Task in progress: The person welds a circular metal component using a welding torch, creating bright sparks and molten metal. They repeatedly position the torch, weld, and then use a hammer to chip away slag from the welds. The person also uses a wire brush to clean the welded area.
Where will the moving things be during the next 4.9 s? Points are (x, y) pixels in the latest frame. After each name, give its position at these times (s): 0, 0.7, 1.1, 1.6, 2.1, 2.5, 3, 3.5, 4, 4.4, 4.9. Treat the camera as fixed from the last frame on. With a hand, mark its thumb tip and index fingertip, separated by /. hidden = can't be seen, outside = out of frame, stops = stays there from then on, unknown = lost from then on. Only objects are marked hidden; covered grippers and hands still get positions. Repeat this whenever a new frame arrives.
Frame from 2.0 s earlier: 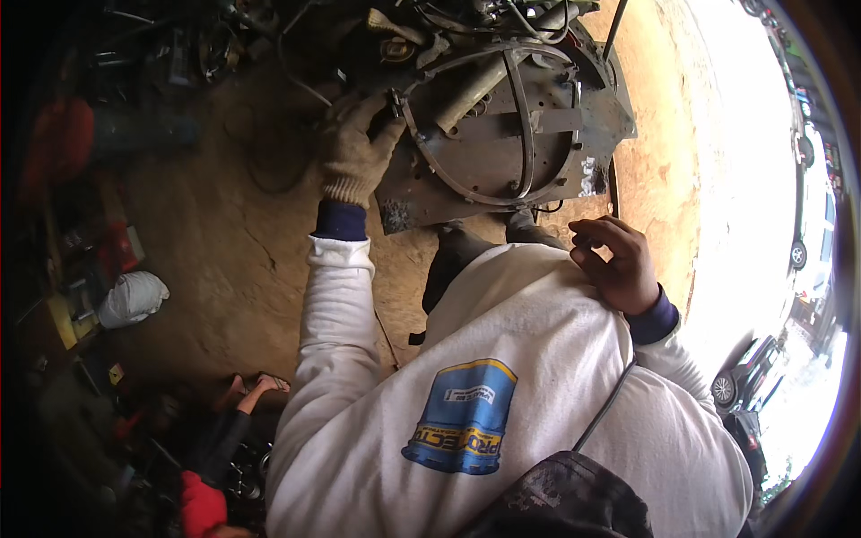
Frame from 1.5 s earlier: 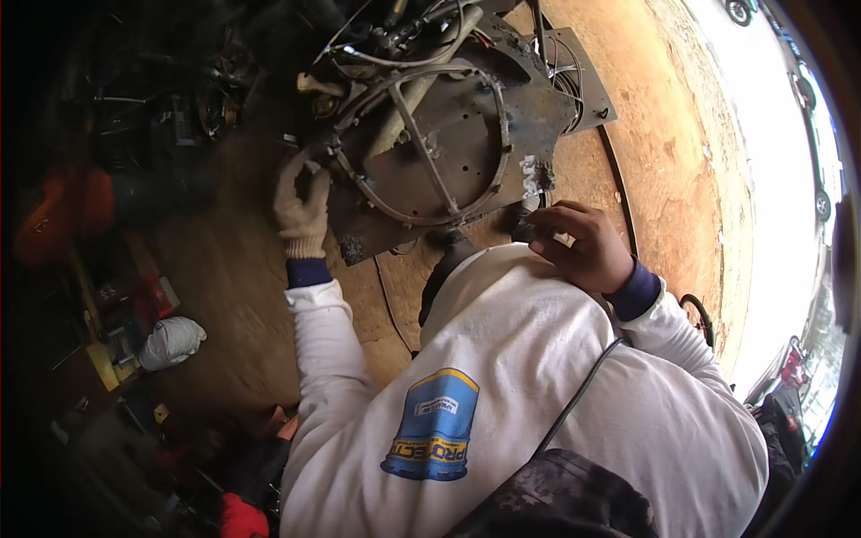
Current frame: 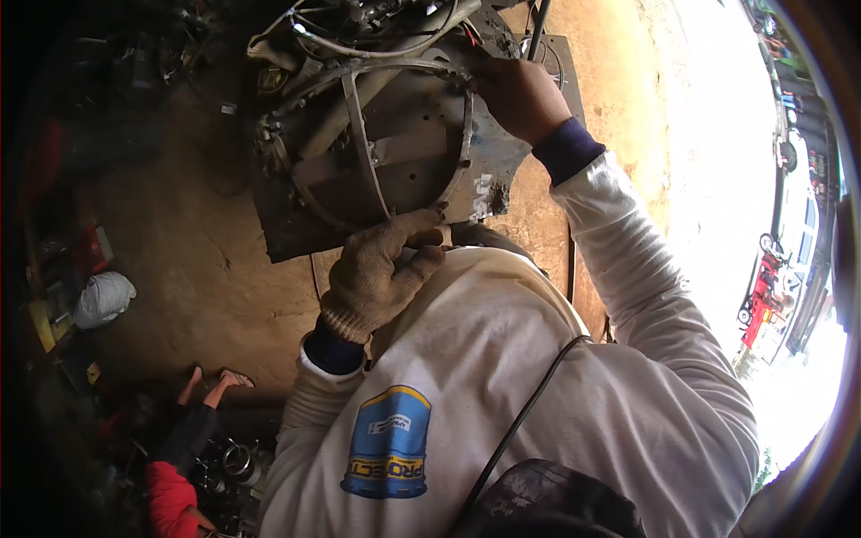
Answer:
left hand: (442, 251)/(432, 219) (432, 253)/(428, 220) (435, 251)/(430, 218) (437, 257)/(434, 228) (492, 115)/(510, 82) (476, 97)/(488, 72) (454, 94)/(457, 75) (454, 93)/(450, 80) (453, 92)/(474, 62) (459, 73)/(485, 41) (460, 83)/(484, 52)
right hand: (476, 84)/(472, 75) (474, 95)/(468, 73) (472, 96)/(464, 70) (493, 97)/(487, 69) (532, 178)/(534, 159) (550, 187)/(550, 169) (557, 193)/(557, 179) (555, 194)/(556, 180) (554, 193)/(553, 179) stops

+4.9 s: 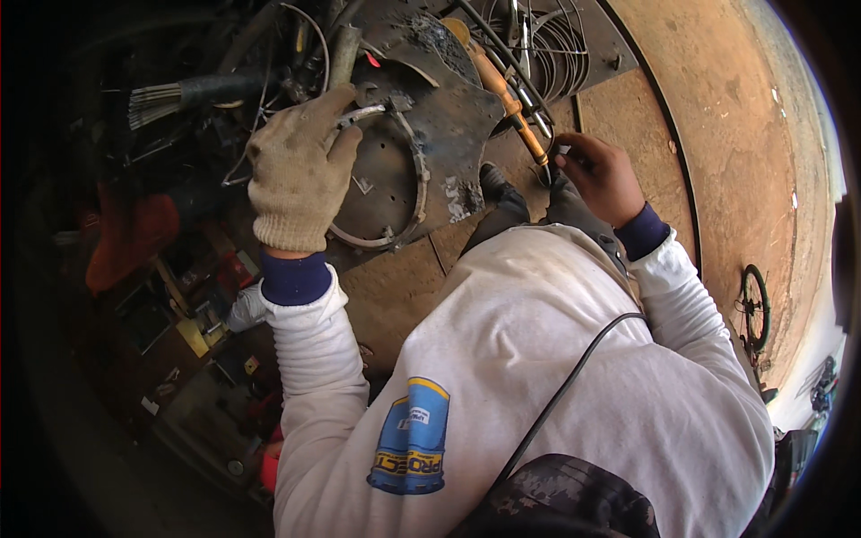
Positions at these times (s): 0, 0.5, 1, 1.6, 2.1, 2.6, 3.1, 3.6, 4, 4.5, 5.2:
left hand: (350, 131)/(349, 94) (303, 166)/(285, 146) (252, 241)/(229, 232) (315, 241)/(304, 234) (335, 225)/(328, 219) (333, 227)/(323, 219) (335, 225)/(327, 219) (338, 226)/(330, 223) (324, 244)/(317, 232) (319, 237)/(313, 227) (324, 230)/(319, 222)
right hand: (560, 160)/(559, 141) (565, 158)/(564, 141) (558, 163)/(561, 147) (548, 172)/(550, 154) (548, 186)/(553, 167) (548, 185)/(551, 166) (542, 185)/(544, 168) (535, 186)/(537, 167) (530, 183)/(530, 166) (512, 164)/(516, 154) (503, 155)/(508, 145)

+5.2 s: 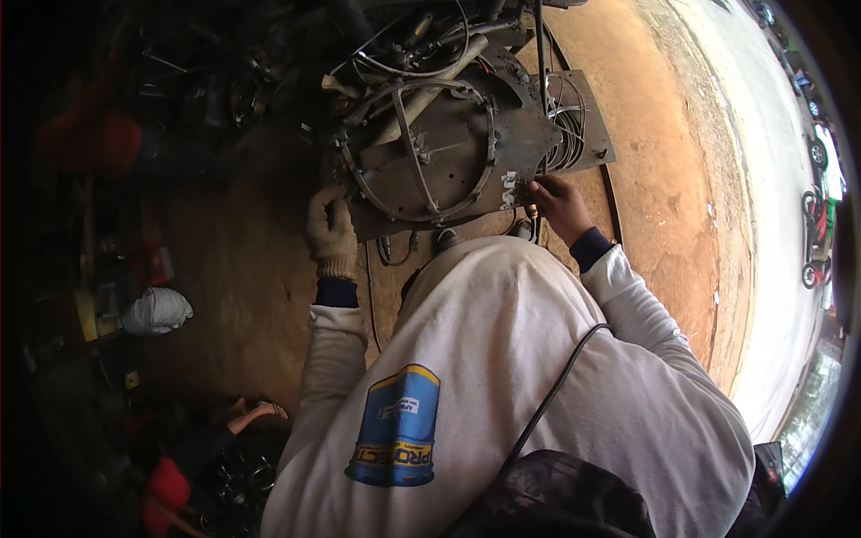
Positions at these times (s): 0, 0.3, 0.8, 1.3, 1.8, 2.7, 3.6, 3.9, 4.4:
welding electrode holder with rod: hidden hidden hidden hidden hidden hidden outside outside (638, 64)
left hand: (339, 199)/(339, 189) (343, 198)/(341, 186) (352, 197)/(352, 186) (357, 200)/(360, 187) (356, 203)/(359, 189) (358, 199)/(355, 187) (496, 117)/(498, 97) (504, 111)/(502, 90) (481, 108)/(491, 85)
right hand: (532, 183)/(529, 182) (532, 183)/(529, 187) (532, 182)/(529, 184) (532, 183)/(527, 183) (533, 184)/(528, 185) (533, 188)/(530, 189) (570, 34)/(566, 29) outside outside

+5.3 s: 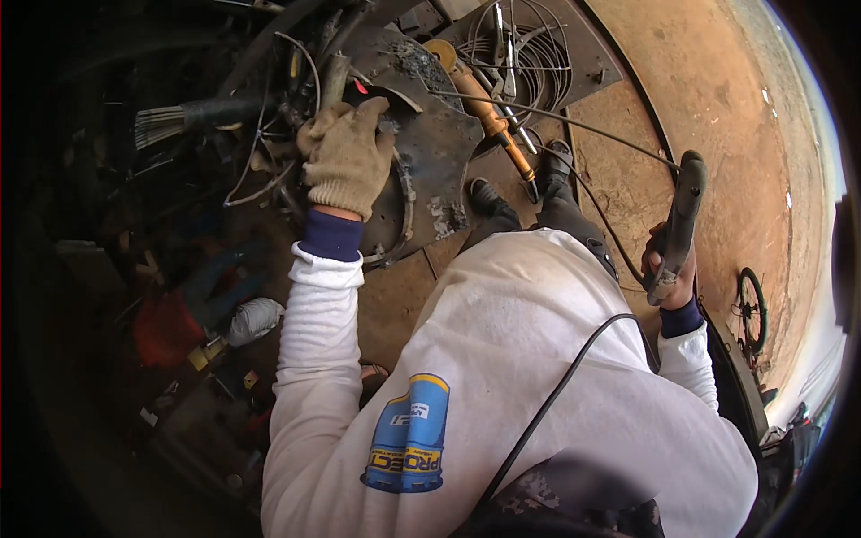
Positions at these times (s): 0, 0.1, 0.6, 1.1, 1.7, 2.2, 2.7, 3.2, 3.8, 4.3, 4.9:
welding electrode holder with rod: (679, 222) (675, 225) (650, 218) (641, 215) (633, 211) (628, 206) (632, 208) stops
left hand: (386, 129)/(380, 108) (388, 128)/(379, 107) (392, 131)/(380, 122) (388, 130)/(379, 125) (385, 128)/(378, 105) (384, 126)/(378, 100) (379, 135)/(382, 119) (374, 136)/(389, 128) (347, 135)/(360, 109) (384, 139)/(379, 95) (382, 137)/(377, 93)
right hand: (650, 256)/(651, 229) (646, 258)/(649, 230) (630, 252)/(634, 220) (628, 252)/(629, 217) (621, 247)/(625, 215) (617, 243)/(620, 212) (617, 247)/(624, 204) (616, 245)/(624, 202) (620, 245)/(622, 211) stops

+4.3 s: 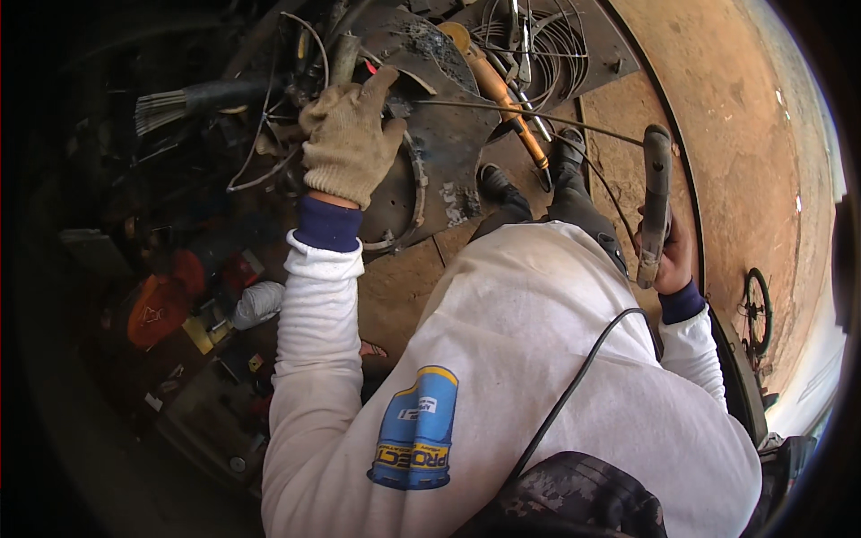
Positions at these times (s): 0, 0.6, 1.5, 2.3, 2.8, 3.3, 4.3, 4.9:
left hand: (396, 121)/(391, 76) (393, 120)/(388, 74) (392, 114)/(382, 70) (391, 117)/(386, 67) (392, 114)/(386, 66) (388, 123)/(388, 100) (394, 116)/(395, 112) (390, 113)/(390, 108)

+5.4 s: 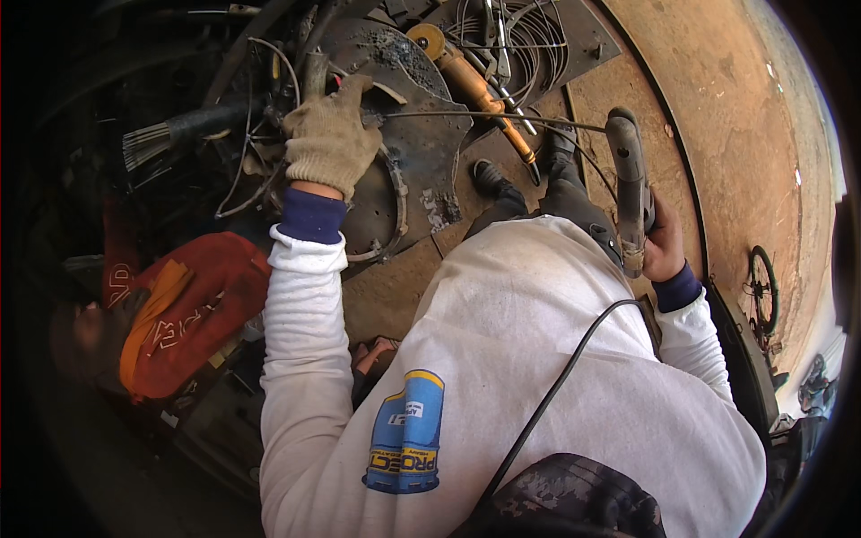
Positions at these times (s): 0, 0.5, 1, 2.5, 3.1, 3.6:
welding electrode holder with rod: (630, 190) (627, 189) (625, 189) (647, 190) (648, 183) hidden
left hand: (364, 122)/(360, 86) (363, 122)/(358, 78) (365, 121)/(358, 77) (366, 112)/(364, 79) (369, 120)/(360, 73) (352, 128)/(340, 78)

